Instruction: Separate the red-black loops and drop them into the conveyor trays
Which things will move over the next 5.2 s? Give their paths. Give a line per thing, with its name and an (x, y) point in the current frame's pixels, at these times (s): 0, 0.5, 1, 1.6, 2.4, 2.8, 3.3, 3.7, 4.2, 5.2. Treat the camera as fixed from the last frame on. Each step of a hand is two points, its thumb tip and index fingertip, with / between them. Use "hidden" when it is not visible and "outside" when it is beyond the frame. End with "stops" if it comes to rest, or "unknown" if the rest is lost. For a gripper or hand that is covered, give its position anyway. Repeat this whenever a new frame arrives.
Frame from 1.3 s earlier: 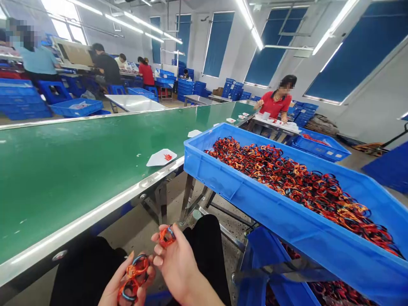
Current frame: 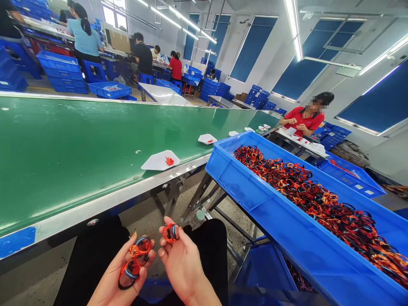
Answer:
red-black loop: (170, 233) (165, 230) (153, 190) (115, 178) (115, 178) (115, 178) (115, 178) (115, 178) (115, 178) hidden
red-black loop: hidden hidden hidden hidden (129, 239) (128, 226) (136, 153) stops
small bunch of red-black loops: (135, 261) (125, 263) (113, 262) (118, 263) (118, 281) (121, 274) (114, 269) (123, 271) (121, 286) (116, 269)
left hand: (140, 241)/(145, 237) (129, 240)/(137, 238) (115, 239)/(126, 235) (123, 238)/(129, 236) (132, 240)/(141, 239) (130, 241)/(140, 236) (116, 235)/(136, 234) (124, 236)/(145, 232) (135, 242)/(150, 238) (144, 252)/(125, 220)
right hand: (180, 227)/(171, 221) (170, 232)/(166, 212) (139, 202)/(141, 179) (125, 259)/(122, 240) (150, 226)/(138, 239) (153, 211)/(149, 223) (159, 174)/(155, 168) (137, 255)/(123, 246) (153, 239)/(140, 235) (150, 238)/(142, 242)

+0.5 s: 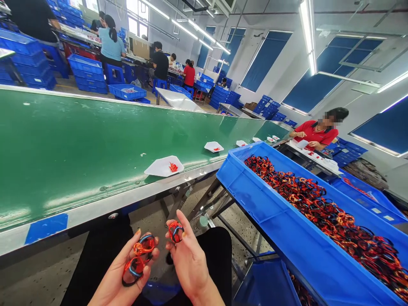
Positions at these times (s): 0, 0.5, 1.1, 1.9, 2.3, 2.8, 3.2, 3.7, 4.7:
red-black loop: (176, 231) (168, 191) (135, 176) (135, 176) (135, 176) (135, 176) (135, 176) (135, 176) hidden
red-black loop: hidden hidden hidden (150, 235) (153, 222) (162, 155) stops
small bunch of red-black loops: (139, 258) (129, 256) (135, 258) (133, 275) (137, 269) (132, 263) (140, 266) (137, 281) (134, 263)
left hand: (144, 236)/(150, 236) (132, 234)/(140, 232) (139, 233)/(144, 233) (148, 237)/(155, 237) (146, 237)/(154, 235) (135, 229)/(151, 232) (143, 232)/(159, 231) (152, 239)/(163, 237) (159, 250)/(142, 216)
right hand: (185, 233)/(180, 213) (159, 201)/(162, 179) (142, 255)/(140, 235) (165, 226)/(152, 236) (170, 211)/(165, 222) (175, 176)/(172, 170) (152, 252)/(140, 241) (167, 239)/(155, 233) (164, 237)/(155, 240)

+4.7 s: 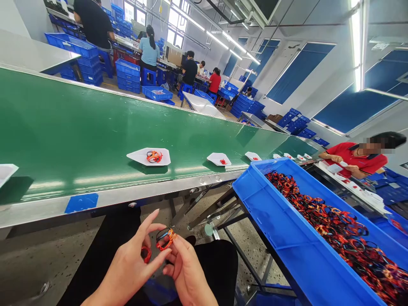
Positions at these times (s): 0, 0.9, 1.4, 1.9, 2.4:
red-black loop: (165, 239) (162, 241) (199, 176) (187, 163) (187, 163)
small bunch of red-black loops: (145, 253) (142, 251) (131, 248) (142, 239) (163, 231)
left hand: (169, 248)/(159, 210) (164, 245)/(156, 213) (139, 216)/(150, 214) (137, 216)/(151, 216) (138, 221)/(155, 217)
right hand: (175, 235)/(165, 236) (169, 237)/(158, 238) (202, 177)/(197, 176) (143, 257)/(145, 230) (171, 233)/(168, 224)

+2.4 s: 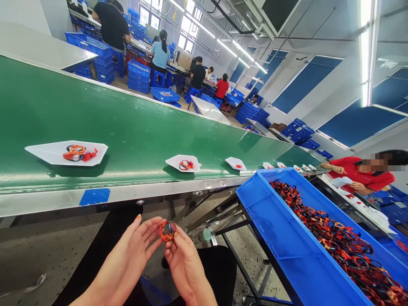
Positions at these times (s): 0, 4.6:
small bunch of red-black loops: (168, 230) (168, 163)
left hand: (146, 218)/(162, 216) (157, 282)/(155, 299)
right hand: (176, 233)/(173, 224) outside

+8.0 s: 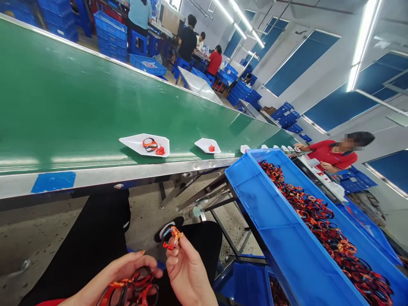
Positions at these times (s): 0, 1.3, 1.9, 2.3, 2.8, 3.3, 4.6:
bunch of red-black loops: (131, 291) (109, 242) (108, 252) (109, 250) (107, 249) (117, 245) (125, 250)
red-black loop: (172, 238) outside stops
red-black loop: hidden (132, 228) (150, 224) (152, 222) (219, 151) (214, 148) (214, 148)
left hand: (146, 252)/(154, 254) (112, 218)/(123, 210) (119, 222)/(128, 214) (119, 222)/(130, 214) (116, 217)/(132, 208) (123, 223)/(129, 215) (138, 230)/(142, 226)
right hand: (181, 235)/(177, 234) (181, 168)/(177, 160) (152, 235)/(149, 225) (152, 232)/(149, 225) (218, 152)/(219, 146) (139, 239)/(131, 218) (159, 224)/(152, 221)

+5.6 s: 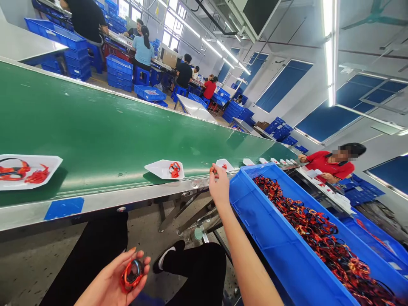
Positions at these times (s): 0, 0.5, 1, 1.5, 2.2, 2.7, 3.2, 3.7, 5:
bunch of red-black loops: (132, 274) (136, 264) (139, 267) (131, 279) (131, 283) (134, 277) (135, 261) (136, 267) (156, 254)
red-black loop: hidden hidden hidden (149, 258) (149, 255) (165, 233) (224, 162) (217, 167) (217, 167)
left hand: (140, 253)/(143, 250) (138, 246)/(143, 244) (141, 256)/(145, 249) (142, 258)/(147, 254) (144, 255)/(148, 257) (144, 253)/(145, 255) (141, 253)/(145, 244) (143, 248)/(150, 257) (143, 255)/(157, 252)
right hand: (213, 173)/(212, 165) (159, 247)/(155, 228) (147, 267)/(149, 246) (159, 253)/(155, 246) (158, 250)/(149, 260) (173, 232)/(168, 243) (217, 163)/(221, 158) (139, 281)/(137, 260) (167, 251)/(157, 258)

